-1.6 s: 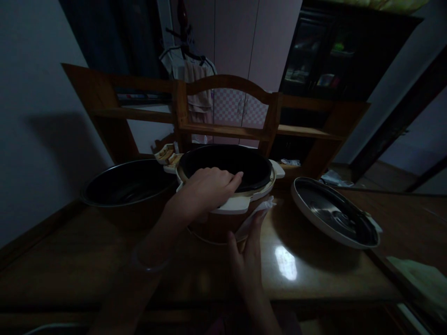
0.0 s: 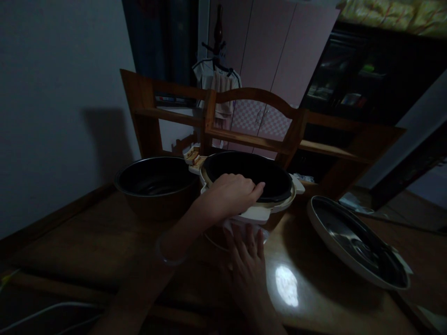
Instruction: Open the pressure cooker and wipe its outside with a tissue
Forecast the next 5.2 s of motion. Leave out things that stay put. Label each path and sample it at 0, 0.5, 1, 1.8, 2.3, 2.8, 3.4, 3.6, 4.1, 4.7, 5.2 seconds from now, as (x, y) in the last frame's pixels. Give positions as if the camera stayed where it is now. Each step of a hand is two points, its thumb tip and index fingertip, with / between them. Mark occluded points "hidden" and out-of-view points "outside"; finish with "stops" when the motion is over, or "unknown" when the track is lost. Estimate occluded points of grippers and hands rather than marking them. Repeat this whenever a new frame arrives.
white tissue: (244, 230) (241, 235) (238, 241) (244, 249) (295, 239) (280, 221) (259, 242) (253, 246) (232, 256) (268, 229) (259, 233)
right hand: (227, 255)/(227, 230) (231, 261)/(222, 242) (224, 276)/(221, 252) (237, 291)/(228, 262) (330, 267)/(299, 240) (277, 241)/(284, 219) (246, 254)/(264, 241) (238, 259)/(260, 247) (207, 275)/(222, 243) (254, 245)/(276, 223) (233, 247)/(261, 231)

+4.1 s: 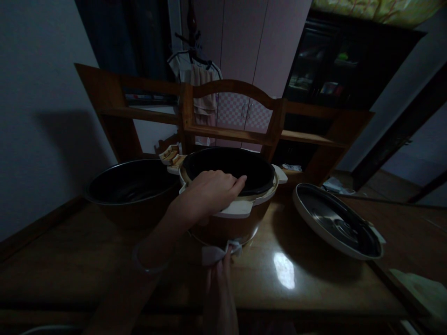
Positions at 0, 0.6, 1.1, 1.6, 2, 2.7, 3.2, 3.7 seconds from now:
white tissue: (221, 252) (254, 222) (246, 226) (261, 216) (250, 224) (253, 222) (271, 207) (262, 215)
right hand: (196, 276)/(210, 242) (241, 238)/(262, 214) (221, 244)/(249, 224) (244, 232)/(264, 217) (232, 242)/(254, 225) (247, 238)/(263, 218) (270, 212)/(277, 199) (254, 226)/(271, 211)

